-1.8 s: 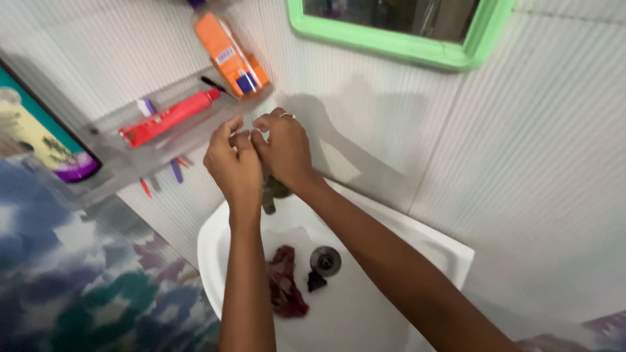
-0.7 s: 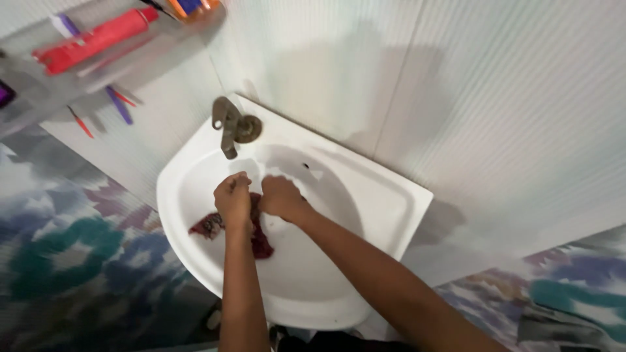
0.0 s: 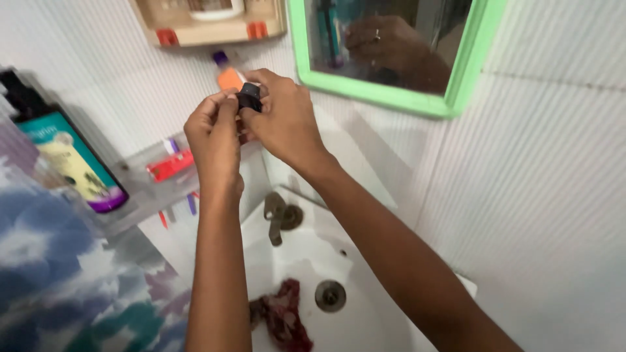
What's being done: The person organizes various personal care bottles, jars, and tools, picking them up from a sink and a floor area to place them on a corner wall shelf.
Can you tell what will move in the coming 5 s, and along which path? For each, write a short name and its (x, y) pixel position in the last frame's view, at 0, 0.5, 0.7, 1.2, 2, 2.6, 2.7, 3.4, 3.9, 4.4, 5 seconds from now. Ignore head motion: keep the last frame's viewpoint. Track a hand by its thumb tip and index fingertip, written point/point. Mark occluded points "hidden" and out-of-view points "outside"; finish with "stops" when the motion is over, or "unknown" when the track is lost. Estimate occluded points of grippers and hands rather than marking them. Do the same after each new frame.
small black plastic clip: (249, 98) (219, 80) (193, 117) (145, 172) (152, 201) stops
left hand: (229, 95)/(243, 92) (205, 89)/(203, 78) (174, 120)/(170, 110) (137, 176)/(136, 167) (138, 274)/(159, 229) outside outside outside outside outside outside
right hand: (245, 110)/(245, 88) (221, 93)/(221, 69) (203, 127)/(208, 105) (154, 177)/(162, 154) (155, 252)/(151, 232) outside outside outside outside outside outside

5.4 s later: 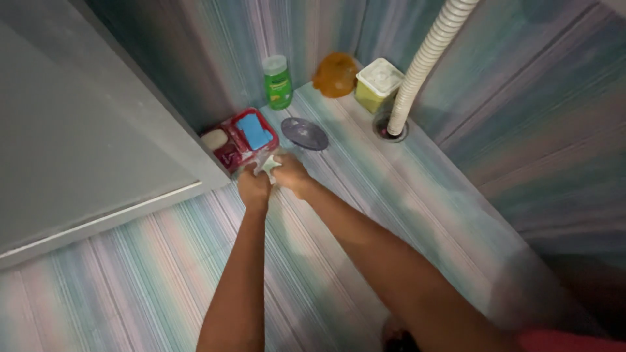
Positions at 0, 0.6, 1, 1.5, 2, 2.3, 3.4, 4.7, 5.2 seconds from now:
clear Dettol bottle with white cap: (268, 168) (272, 177) (272, 166) (286, 177) (267, 222) (239, 213) hidden hidden hidden
left hand: (261, 172)/(254, 162) (271, 199)/(253, 199) (266, 187)/(259, 182) (279, 140)/(263, 143) (253, 217)/(214, 186) (284, 225)/(207, 180) unknown
right hand: (272, 170)/(270, 159) (271, 184)/(269, 171) (259, 186)/(257, 177) (269, 173)/(274, 153) (243, 204)/(258, 184) (221, 187)/(244, 157) unknown

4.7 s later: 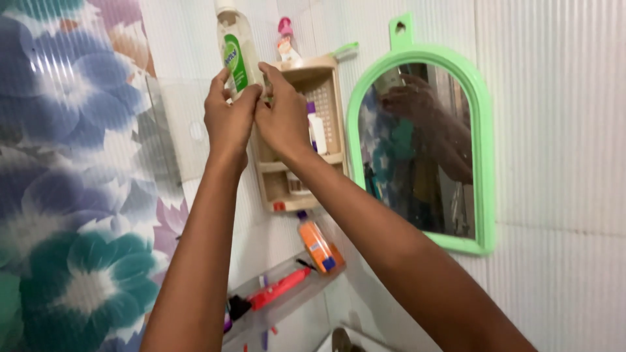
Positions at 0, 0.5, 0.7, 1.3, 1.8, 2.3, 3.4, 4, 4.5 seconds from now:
clear Dettol bottle with white cap: (238, 54) (253, 23) (262, 19) (269, 19) (268, 33) (273, 36) (270, 43) hidden hidden
left hand: (256, 89)/(231, 69) (259, 55)/(239, 36) (264, 52)/(251, 34) (277, 49)/(262, 24) (271, 53)/(263, 39) (268, 50)/(261, 39) (261, 115)/(257, 101) (250, 145)/(249, 131) (265, 178)/(265, 169)
right hand: (262, 99)/(260, 61) (270, 69)/(269, 29) (274, 61)/(275, 25) (278, 57)/(279, 25) (274, 60)/(274, 47) (274, 59)/(277, 42) (280, 114)/(279, 105) (279, 151)/(280, 144) (275, 181)/(278, 180)

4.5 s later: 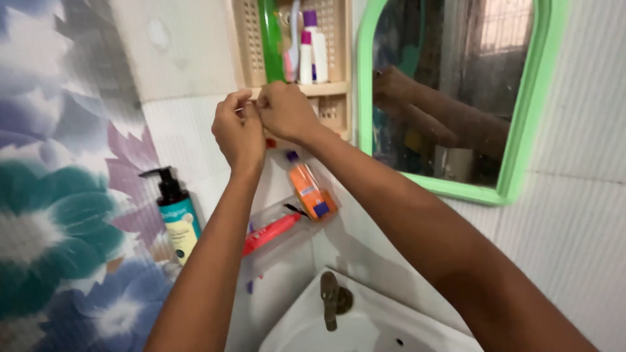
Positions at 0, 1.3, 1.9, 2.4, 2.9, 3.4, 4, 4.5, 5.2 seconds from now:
orange bottle with purple cap: (309, 188) (309, 189) (313, 187) (313, 189) (314, 189) (312, 191) (316, 193) (314, 207) (314, 207)
left hand: (247, 104)/(248, 94) (297, 180)/(288, 172) (317, 168)/(298, 153) (319, 169)/(294, 154) (320, 171)/(296, 158) (320, 171)/(287, 159) (316, 170)/(287, 161) (277, 149)/(268, 144) (200, 111)/(144, 105)
right hand: (260, 110)/(263, 109) (310, 196)/(320, 183) (306, 195)/(322, 176) (311, 188)/(317, 184) (310, 187)/(320, 182) (310, 190)/(322, 182) (306, 177)/(323, 178) (288, 161)/(301, 157) (222, 116)/(224, 86)

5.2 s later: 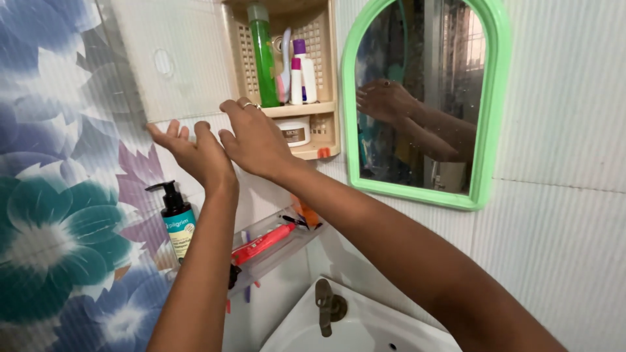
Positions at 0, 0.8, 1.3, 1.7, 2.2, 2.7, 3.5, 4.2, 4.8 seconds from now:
transparent cabinet door: (167, 64) (203, 67) (268, 51) (283, 64) (286, 64) (292, 99) hidden hidden hidden
left hand: (200, 129)/(148, 125) (192, 118)/(190, 106) (292, 100)/(274, 90) (308, 119)/(296, 103) (296, 134)/(297, 109) (292, 166)/(294, 152) (304, 312)/(309, 294) outside/(301, 349) outside
right hand: (223, 132)/(225, 106) (219, 92)/(235, 60) (264, 86)/(273, 67) (284, 97)/(298, 99) (299, 108)/(308, 119) (302, 164)/(298, 155) (316, 322)/(310, 311) outside outside

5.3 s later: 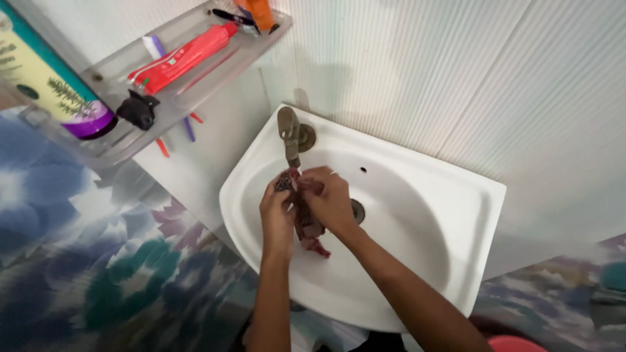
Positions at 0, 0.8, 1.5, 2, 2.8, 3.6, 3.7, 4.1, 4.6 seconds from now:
dark red patterned cloth: (304, 210) (311, 139) (335, 141) (345, 138) (320, 136) (299, 117) (299, 118) (311, 147) (297, 140)
left hand: (281, 191)/(287, 175) (264, 125)/(276, 123) (266, 127)/(280, 121) (263, 128)/(273, 127) (256, 123)/(272, 119) (252, 120)/(280, 108) (253, 119)/(278, 107) (251, 125)/(273, 117) (268, 129)/(281, 126)
right hand: (304, 188)/(301, 176) (302, 145)/(276, 118) (328, 161)/(298, 119) (345, 160)/(314, 136) (323, 120)/(310, 123) (286, 132)/(274, 114) (289, 149)/(276, 136) (329, 112)/(327, 113) (296, 156)/(286, 140)

